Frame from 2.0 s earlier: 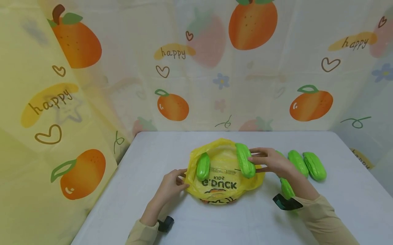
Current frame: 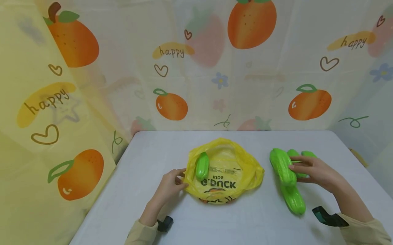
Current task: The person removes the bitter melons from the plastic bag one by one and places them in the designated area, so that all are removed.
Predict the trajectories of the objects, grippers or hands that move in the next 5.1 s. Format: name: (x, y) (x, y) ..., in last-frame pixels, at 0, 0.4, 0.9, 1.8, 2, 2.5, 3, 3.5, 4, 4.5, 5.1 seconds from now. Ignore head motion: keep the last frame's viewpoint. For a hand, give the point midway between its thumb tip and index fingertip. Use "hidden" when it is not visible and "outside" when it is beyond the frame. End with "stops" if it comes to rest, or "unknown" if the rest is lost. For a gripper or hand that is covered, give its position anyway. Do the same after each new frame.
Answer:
green bitter melon: (284, 167) (292, 170) (300, 173) (309, 185) (309, 189) (309, 194) stops
right hand: (284, 162) (292, 165) (300, 169) (309, 180) (308, 182) (309, 186) (308, 188) (309, 188) (311, 185) (308, 173) (288, 159)

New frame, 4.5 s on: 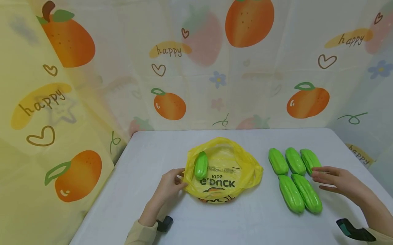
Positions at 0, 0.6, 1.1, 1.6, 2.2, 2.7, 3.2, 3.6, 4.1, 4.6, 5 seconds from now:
right hand: (308, 171) (287, 157) (264, 154) (244, 151) (228, 152) (216, 152) (208, 154) (205, 156) (201, 160) (198, 163) (197, 165)

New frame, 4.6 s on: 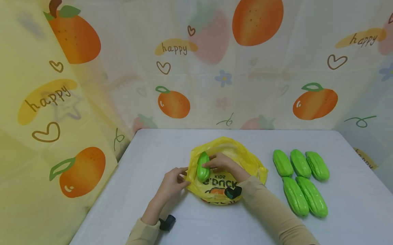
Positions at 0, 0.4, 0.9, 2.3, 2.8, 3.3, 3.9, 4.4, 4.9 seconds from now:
green bitter melon: (203, 167) (203, 169) (203, 172) (207, 172) (212, 170) (215, 168) (222, 167) (228, 167) (236, 165)
right hand: (201, 163) (200, 164) (200, 167) (204, 169) (207, 166) (211, 164) (217, 162) (223, 160) (232, 159)

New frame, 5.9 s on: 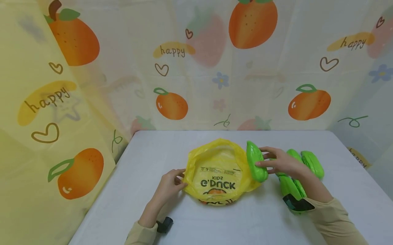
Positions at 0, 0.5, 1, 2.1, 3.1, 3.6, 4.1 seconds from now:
green bitter melon: (257, 162) (268, 163) (283, 166) (314, 174) hidden (327, 195) (327, 195)
right hand: (252, 156) (264, 157) (280, 160) (311, 168) unknown

